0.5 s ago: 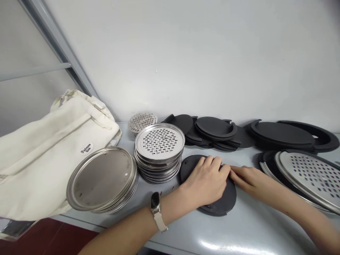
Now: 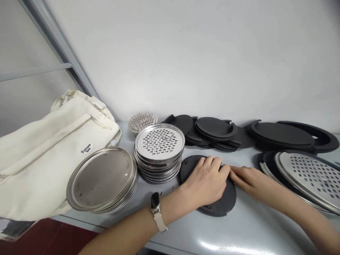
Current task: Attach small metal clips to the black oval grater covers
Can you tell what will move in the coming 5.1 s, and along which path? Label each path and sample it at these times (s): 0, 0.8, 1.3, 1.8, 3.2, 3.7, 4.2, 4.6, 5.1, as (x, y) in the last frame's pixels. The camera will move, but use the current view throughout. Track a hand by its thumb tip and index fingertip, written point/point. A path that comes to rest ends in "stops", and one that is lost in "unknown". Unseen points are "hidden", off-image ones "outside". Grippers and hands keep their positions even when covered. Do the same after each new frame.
black oval grater cover with blue dot: (208, 185) (208, 185) (208, 185) (207, 185) (217, 197) (213, 196) (212, 196) (214, 197) (223, 202)
small metal clip: hidden hidden hidden hidden (244, 186) (250, 188) (239, 184) (247, 189) (263, 208)
left hand: (224, 177)/(225, 173) (222, 176)/(224, 174) (225, 176)/(222, 174) (225, 175)/(224, 171) (240, 193)/(238, 185) (233, 215)/(229, 186) (234, 219)/(233, 192) (234, 218)/(234, 191) (240, 232)/(242, 199)

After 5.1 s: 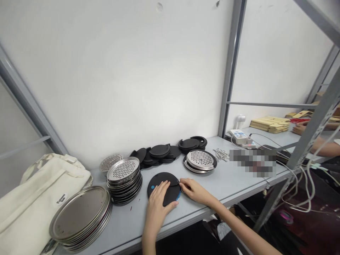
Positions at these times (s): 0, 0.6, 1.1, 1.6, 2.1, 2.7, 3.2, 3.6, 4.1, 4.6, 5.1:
left hand: (174, 201)/(171, 182) (175, 203)/(171, 183) (171, 194)/(167, 180) (173, 195)/(175, 189) (180, 207)/(175, 186) (179, 204)/(174, 185) (171, 195)/(167, 182) (171, 194)/(168, 183) (172, 193)/(174, 189) stops
right hand: (180, 184)/(184, 191) (181, 185)/(187, 193) (183, 183)/(188, 193) (183, 182)/(188, 189) (184, 186)/(190, 193) (183, 187)/(188, 193) (185, 191)/(190, 195) (183, 190)/(190, 195) (183, 188)/(189, 195) stops

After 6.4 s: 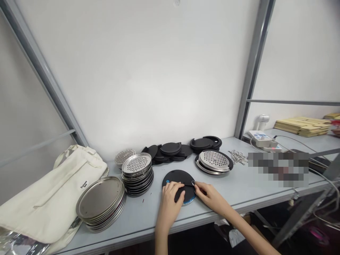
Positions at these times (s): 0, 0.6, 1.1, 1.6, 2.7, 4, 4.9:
black oval grater cover with blue dot: (179, 187) (179, 187) (179, 187) (179, 187) (178, 188) (173, 190) (168, 199)
small metal clip: (193, 183) (193, 182) (193, 183) (194, 183) (193, 182) (193, 192) (185, 188)
left hand: (183, 191)/(186, 187) (182, 191)/(186, 187) (183, 192)/(187, 187) (183, 192)/(186, 187) (183, 192)/(186, 187) (183, 197)/(180, 188) (176, 208)/(175, 197)
right hand: (194, 186)/(199, 194) (194, 185)/(199, 194) (194, 185)/(198, 195) (195, 185)/(199, 195) (195, 185)/(200, 194) (193, 193)/(201, 201) (186, 188)/(189, 195)

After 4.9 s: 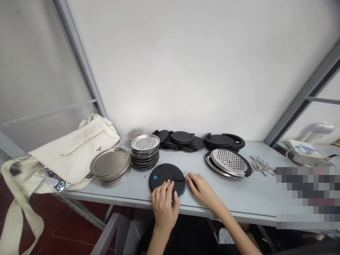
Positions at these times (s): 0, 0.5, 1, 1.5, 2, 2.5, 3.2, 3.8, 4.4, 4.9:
right hand: (187, 177)/(189, 185) (187, 178)/(189, 187) (188, 181)/(193, 189) stops

